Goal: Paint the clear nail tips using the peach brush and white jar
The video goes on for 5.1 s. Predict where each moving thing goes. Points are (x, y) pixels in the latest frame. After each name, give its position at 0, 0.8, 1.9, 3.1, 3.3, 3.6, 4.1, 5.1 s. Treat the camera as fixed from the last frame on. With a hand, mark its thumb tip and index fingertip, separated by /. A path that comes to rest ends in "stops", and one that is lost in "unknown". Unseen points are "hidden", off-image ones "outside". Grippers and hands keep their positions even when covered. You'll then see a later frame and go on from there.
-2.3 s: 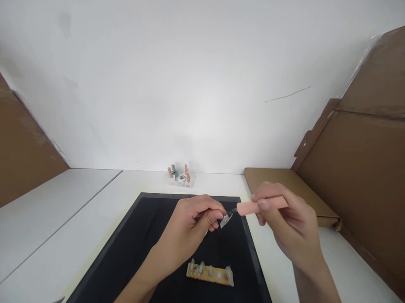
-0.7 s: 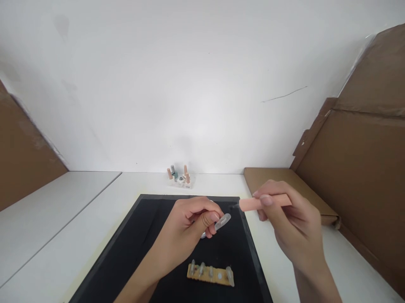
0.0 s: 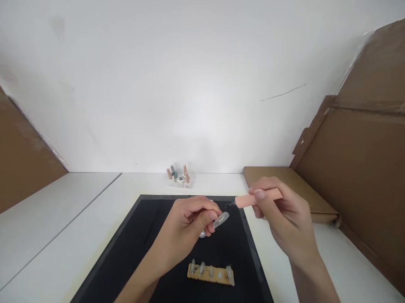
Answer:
peach-handled brush: (256, 199) (257, 199) (261, 203) (268, 204) (255, 210) (260, 203) (253, 207) (260, 208)
clear nail tip on stand: (221, 220) (221, 221) (221, 223) (220, 214) (222, 211) (220, 212) (219, 207) (217, 204)
left hand: (217, 209)/(221, 227) (217, 210)/(222, 228) (218, 212)/(222, 230) (218, 205)/(220, 220) (222, 204)/(221, 219) (221, 204)/(220, 219) (222, 201)/(220, 216) (222, 199)/(219, 215)
right hand: (257, 191)/(250, 204) (257, 187)/(251, 201) (268, 188)/(256, 200) (271, 196)/(258, 204) (262, 208)/(248, 208) (258, 194)/(252, 205) (251, 203)/(245, 206) (253, 202)/(250, 210)

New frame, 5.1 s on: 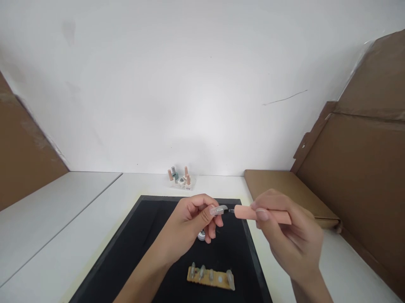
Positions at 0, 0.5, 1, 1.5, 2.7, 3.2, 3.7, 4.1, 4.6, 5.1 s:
peach-handled brush: (261, 215) (259, 209) (265, 209) (257, 216) (267, 228) (258, 231) (261, 232) (268, 233) (263, 231) (262, 229)
right hand: (254, 208)/(252, 216) (257, 201)/(250, 210) (263, 199)/(255, 210) (256, 209)/(248, 215) (258, 221)/(257, 232) (253, 228)/(242, 228) (258, 233)/(249, 231) (257, 228)/(254, 231) (255, 222)/(249, 231) (253, 222)/(251, 230)

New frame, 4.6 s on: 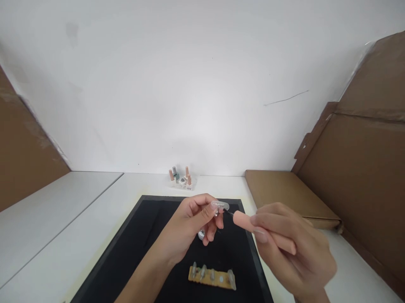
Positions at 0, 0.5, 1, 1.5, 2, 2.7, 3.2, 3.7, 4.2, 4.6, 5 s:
peach-handled brush: (262, 231) (262, 229) (266, 230) (268, 222) (274, 217) (271, 220) (270, 226) (272, 221) (272, 233) (270, 216) (275, 210)
clear nail tip on stand: (220, 205) (217, 206) (216, 215) (219, 222) (223, 231) (225, 230) (223, 232) (224, 232) (227, 229) (228, 231) (226, 227)
left hand: (222, 201)/(220, 219) (219, 202)/(218, 220) (219, 208)/(219, 225) (219, 212)/(220, 228) (220, 218)/(221, 236) (219, 217)/(221, 235) (218, 218)/(221, 235) (218, 218)/(221, 236) (221, 217)/(223, 233) (221, 218)/(224, 235) (220, 214)/(223, 229)
right hand: (255, 222)/(249, 231) (253, 222)/(251, 230) (261, 226)/(256, 228) (265, 216)/(260, 223) (272, 210)/(264, 219) (268, 211)/(262, 223) (269, 216)/(262, 228) (270, 213)/(265, 225) (274, 224)/(262, 231) (268, 208)/(260, 220) (275, 204)/(267, 213)

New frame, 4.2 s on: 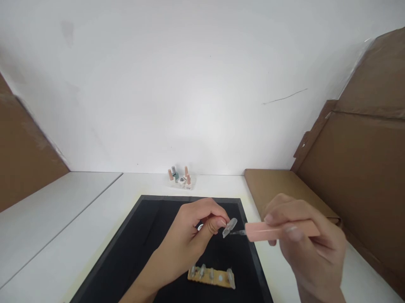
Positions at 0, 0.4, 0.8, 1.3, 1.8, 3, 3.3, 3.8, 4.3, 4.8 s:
peach-handled brush: (278, 231) (275, 214) (280, 207) (274, 214) (260, 214) (261, 218) (265, 220) (276, 218) (281, 218) (309, 230)
clear nail tip on stand: (230, 227) (230, 230) (228, 225) (221, 208) (223, 206) (219, 205) (221, 208) (222, 211) (221, 211) (227, 215)
left hand: (223, 215)/(225, 232) (223, 217)/(226, 233) (222, 212)/(225, 228) (222, 205)/(221, 219) (227, 202)/(223, 220) (224, 202)/(216, 222) (225, 205)/(219, 223) (228, 208)/(221, 226) (226, 208)/(222, 225) (236, 215)/(233, 223)
right hand: (281, 221)/(267, 229) (272, 205)/(265, 217) (280, 201)/(272, 210) (269, 204)/(263, 215) (255, 212)/(254, 218) (257, 220)/(254, 220) (259, 215)/(256, 224) (273, 205)/(264, 219) (280, 203)/(272, 220) (304, 210)/(297, 231)

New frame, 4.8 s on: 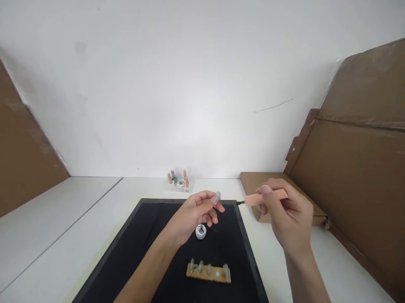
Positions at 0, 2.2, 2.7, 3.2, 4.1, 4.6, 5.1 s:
peach-handled brush: (264, 198) (248, 238) (246, 238) (246, 238) (247, 259) (246, 258) (245, 251)
clear nail tip on stand: (216, 198) (222, 273) (220, 272) stops
clear nail tip on stand: (227, 271) (227, 271) (227, 271) (227, 271) (230, 272) (233, 277) (239, 284)
left hand: (222, 196)/(221, 204) (228, 282)/(232, 274) (224, 281)/(228, 272) (227, 287)/(231, 279) (229, 288)/(231, 269) (229, 285)/(232, 270) (233, 286)/(237, 278)
right hand: (261, 186)/(258, 200) (243, 225)/(240, 223) (242, 226)/(239, 224) (242, 226)/(238, 224) (232, 240)/(227, 240) (231, 240)/(226, 241) unknown

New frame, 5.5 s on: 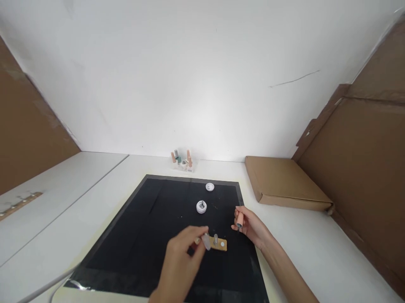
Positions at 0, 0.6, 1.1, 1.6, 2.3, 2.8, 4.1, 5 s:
peach-handled brush: (240, 221) (208, 199) (195, 197) (191, 198) (201, 188) (210, 188) (205, 202) (206, 190)
clear nail tip on stand: (206, 241) (177, 187) (178, 184) (180, 185) (180, 185) (185, 196) (192, 199) (187, 192)
left hand: (202, 238)/(211, 233) (183, 188)/(184, 193) (182, 186)/(183, 192) (183, 187)/(184, 193) (183, 188)/(184, 192) (186, 198)/(186, 200) (195, 201)/(191, 204) (191, 195)/(187, 194)
right hand: (232, 205)/(228, 205) (206, 193)/(204, 198) (193, 196)/(190, 197) (190, 197)/(186, 198) (201, 184)/(199, 189) (211, 184)/(208, 188) (203, 202)/(200, 203) (200, 200)/(199, 192)

